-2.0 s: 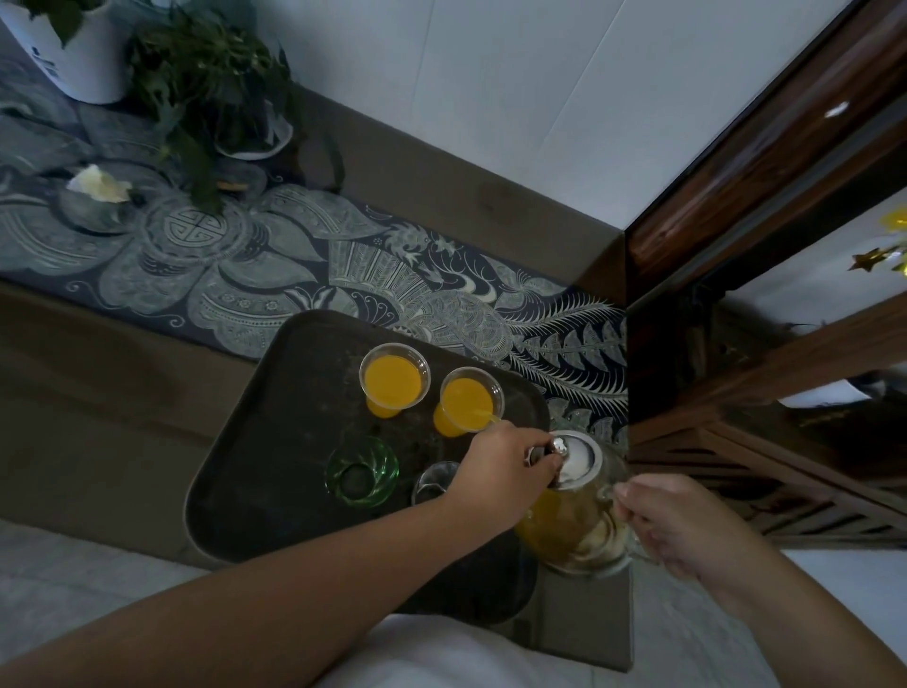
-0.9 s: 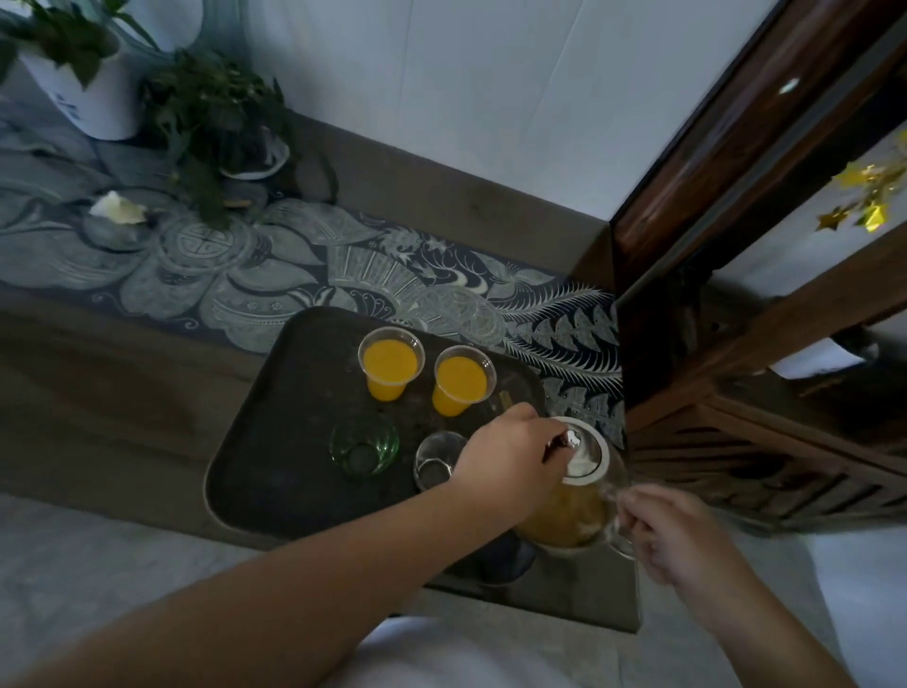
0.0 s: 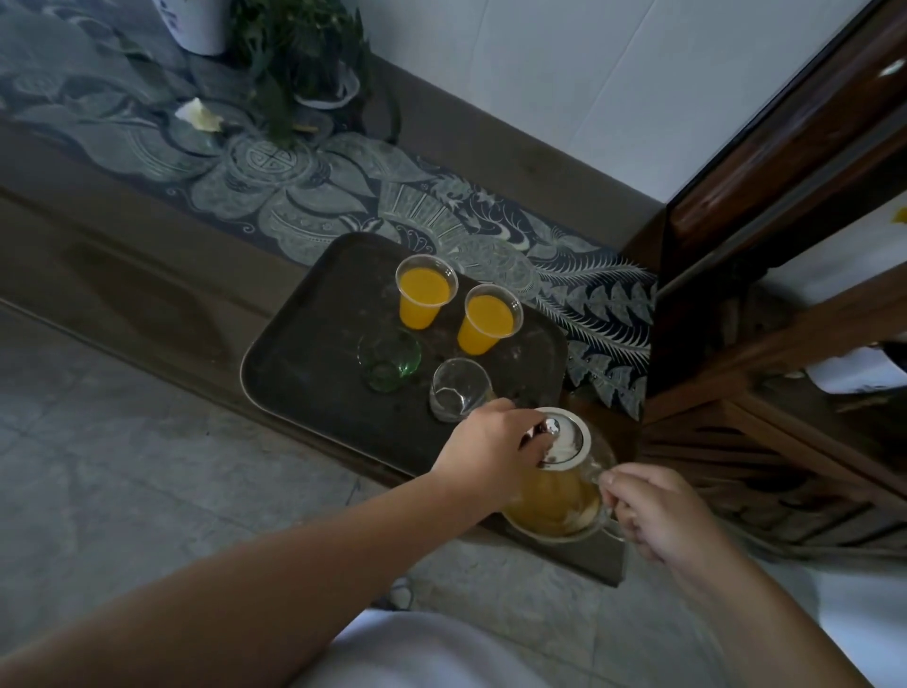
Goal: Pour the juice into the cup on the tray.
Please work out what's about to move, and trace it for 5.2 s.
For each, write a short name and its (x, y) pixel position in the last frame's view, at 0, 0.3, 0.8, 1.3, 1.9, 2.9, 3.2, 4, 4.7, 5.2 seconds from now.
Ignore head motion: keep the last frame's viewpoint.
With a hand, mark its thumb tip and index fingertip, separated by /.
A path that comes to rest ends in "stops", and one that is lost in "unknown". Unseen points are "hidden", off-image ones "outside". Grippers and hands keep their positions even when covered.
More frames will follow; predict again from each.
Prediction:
glass teapot with metal lid: (557, 485) (549, 481) (546, 473) (544, 467) (548, 467) (554, 461) (555, 456) (555, 468) (527, 485) (531, 498)
left hand: (546, 427)/(536, 433) (536, 423)/(527, 431) (529, 416)/(518, 433) (524, 410)/(522, 416) (525, 407)/(521, 416) (530, 402)/(532, 415) (529, 400)/(527, 418) (531, 408)/(527, 423) (523, 425)/(508, 441) (530, 442)/(513, 450)
right hand: (603, 474)/(611, 508) (592, 467)/(599, 499) (585, 452)/(590, 476) (579, 445)/(583, 470) (576, 438)/(581, 466) (581, 430)/(590, 460) (581, 423)/(588, 453) (582, 433)/(590, 462) (567, 475)/(566, 506) (573, 499)/(574, 535)

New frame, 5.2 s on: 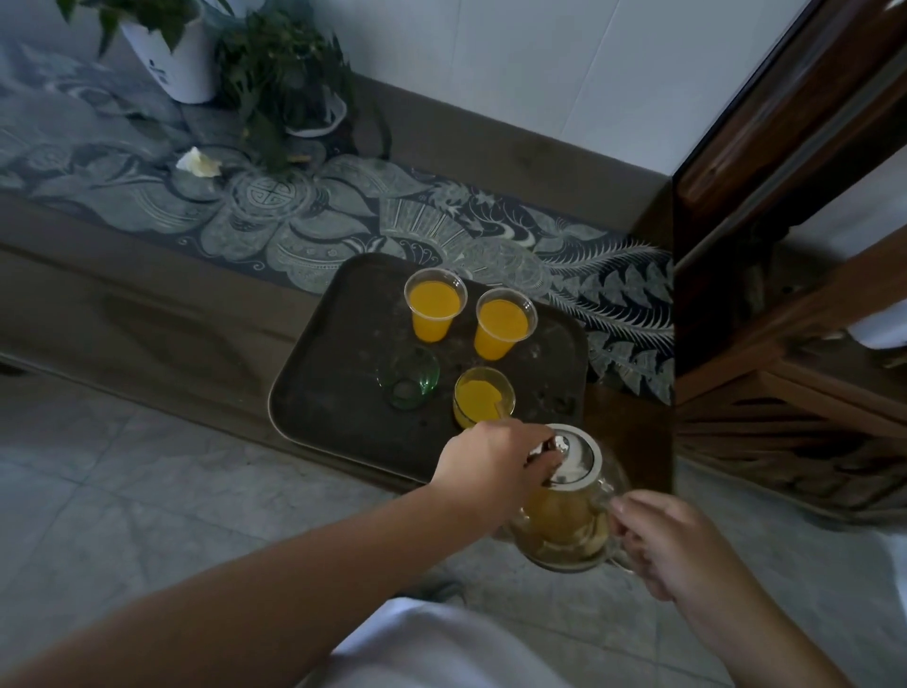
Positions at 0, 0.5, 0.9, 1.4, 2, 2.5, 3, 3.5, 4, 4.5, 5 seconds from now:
glass teapot with metal lid: (565, 505) (469, 500) (403, 464) (386, 442) (391, 434) (390, 430) (395, 428) (401, 423) (403, 418) (402, 410) (407, 412)
left hand: (558, 447)/(541, 456) (485, 441)/(471, 448) (419, 403)/(410, 418) (402, 386)/(421, 391) (408, 381)/(414, 397) (409, 378)/(418, 388) (408, 375)/(420, 386) (412, 371)/(422, 384) stops
right hand: (609, 501)/(615, 539) (523, 512)/(517, 544) (453, 468)/(432, 495) (426, 428)/(402, 452) (420, 403)/(402, 427) (416, 392)/(397, 416) (418, 397)/(397, 409) (424, 397)/(397, 402) (422, 394)/(401, 395) (417, 384)/(398, 382) (418, 382)/(406, 384)

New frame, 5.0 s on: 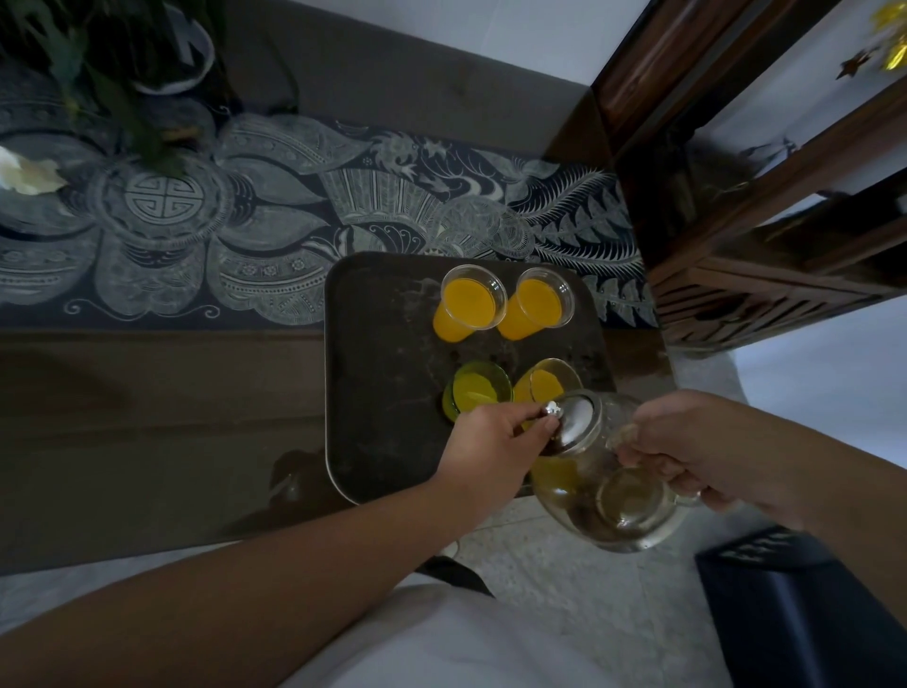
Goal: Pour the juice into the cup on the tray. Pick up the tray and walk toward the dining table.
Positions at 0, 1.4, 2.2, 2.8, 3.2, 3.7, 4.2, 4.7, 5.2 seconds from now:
glass teapot with metal lid: (604, 475) (561, 499) (559, 511) (384, 491) (251, 401) (177, 348) (175, 337) (161, 335) (146, 340)
left hand: (549, 413)/(560, 426) (558, 450)/(564, 439) (614, 503)/(597, 475) (408, 480)/(395, 458) (219, 366)/(217, 346) (116, 299)/(123, 297) (115, 306)/(115, 292) (146, 298)/(130, 237) (352, 361)/(322, 321)
right hand: (628, 451)/(631, 462) (627, 513)/(619, 533) (657, 549)/(671, 585) (472, 537)/(473, 575) (244, 457)/(232, 490) (119, 395)/(100, 411) (94, 398)/(88, 415) (263, 430)/(270, 408) (661, 325)/(649, 329)

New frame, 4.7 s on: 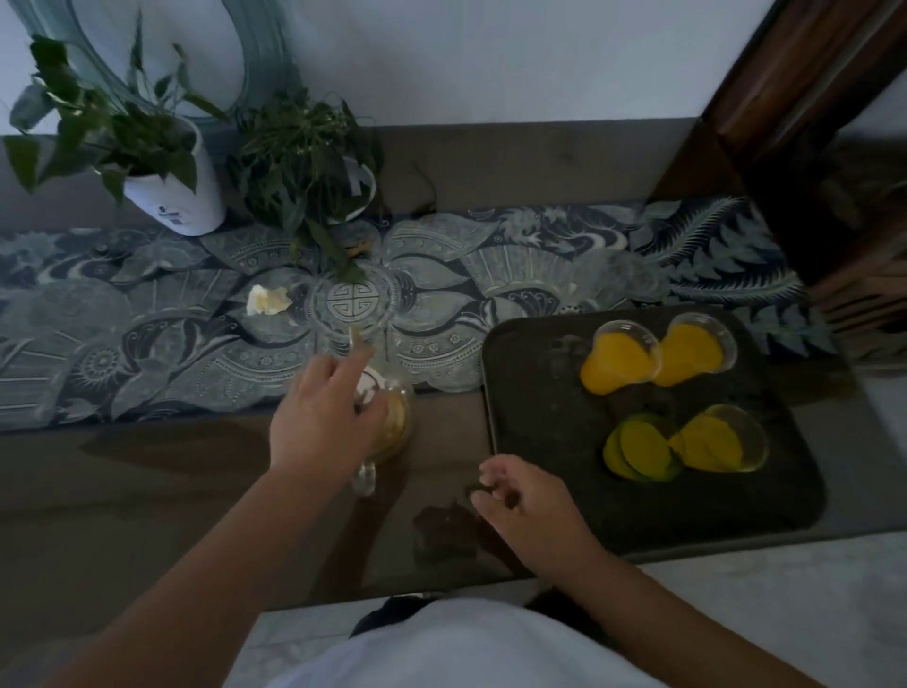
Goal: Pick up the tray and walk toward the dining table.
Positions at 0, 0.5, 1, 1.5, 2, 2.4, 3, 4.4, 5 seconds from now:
dark rectangular serving tray: (645, 426) (645, 426) (640, 423) (637, 424) (640, 428) (660, 443) (731, 464) outside outside
clear plastic cup of juice: (621, 357) (621, 357) (603, 358) (597, 359) (599, 363) (623, 374) (715, 381) outside outside
clear plastic cup of juice: (693, 349) (693, 349) (682, 349) (678, 350) (680, 353) (707, 369) (812, 405) outside hidden
green drinking glass: (641, 448) (641, 448) (620, 450) (617, 455) (620, 459) (640, 475) (700, 483) outside outside
clear drinking glass: (720, 440) (720, 440) (717, 440) (713, 442) (717, 447) (742, 467) (817, 514) outside outside
left hand: (382, 389)/(367, 345) (523, 423)/(491, 388) (516, 422)/(492, 427) (509, 409)/(495, 430) (511, 414)/(496, 435) (525, 420)/(511, 441) (594, 390)/(576, 403) outside outside
right hand: (473, 492)/(474, 471) (860, 362)/(843, 367) (777, 389)/(783, 400) (760, 387)/(775, 396) (764, 389)/(778, 400) (790, 410)/(802, 424) (904, 480)/outside outside unknown

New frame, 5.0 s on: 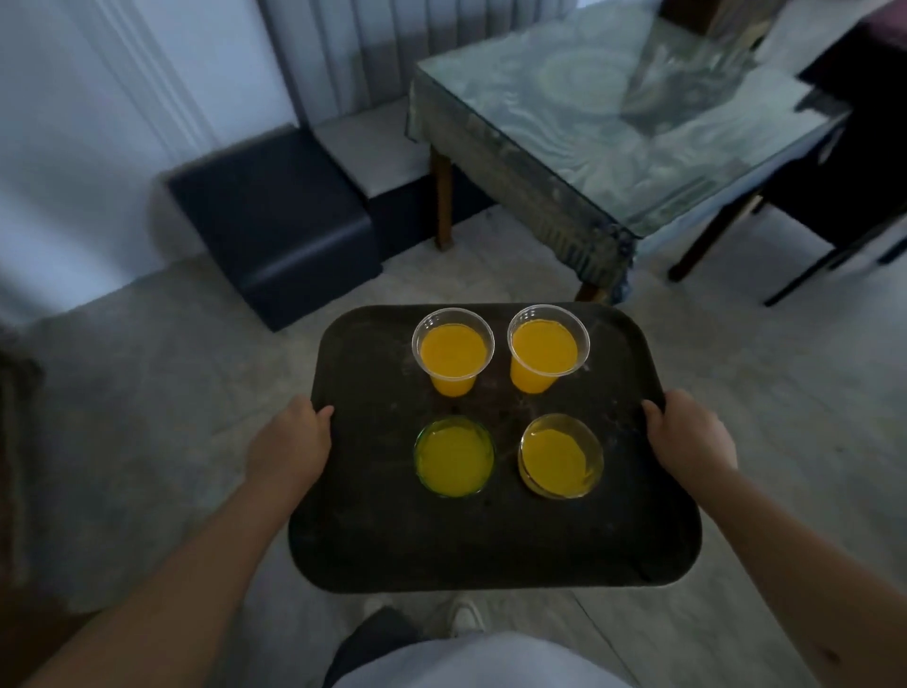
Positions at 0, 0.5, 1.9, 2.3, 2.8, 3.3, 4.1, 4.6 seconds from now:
dark rectangular serving tray: (490, 440) (612, 380) (906, 244) (904, 207) (861, 169) (786, 140) (712, 128) (691, 120)
clear plastic cup of juice: (453, 350) (615, 295) outside outside (842, 118) (753, 99) (672, 104) (652, 100)
clear plastic cup of juice: (546, 348) (703, 326) outside outside outside (809, 88) (706, 85) (685, 82)
green drinking glass: (453, 457) (574, 377) (871, 239) (873, 205) (839, 174) (771, 150) (709, 141) (692, 135)
clear drinking glass: (560, 457) (671, 419) outside outside outside (833, 138) (746, 120) (726, 114)
left hand: (326, 403)/(309, 421) (496, 289)/(481, 302) (807, 166)/(783, 172) (803, 143)/(782, 150) (758, 133)/(740, 143) (693, 127)/(678, 139) (643, 141)/(639, 153) (627, 135)/(623, 147)
right hand: (647, 401)/(657, 417) (782, 421)/(786, 440) outside outside outside (862, 114)/(871, 124) (749, 94)/(758, 99) (727, 88)/(735, 93)

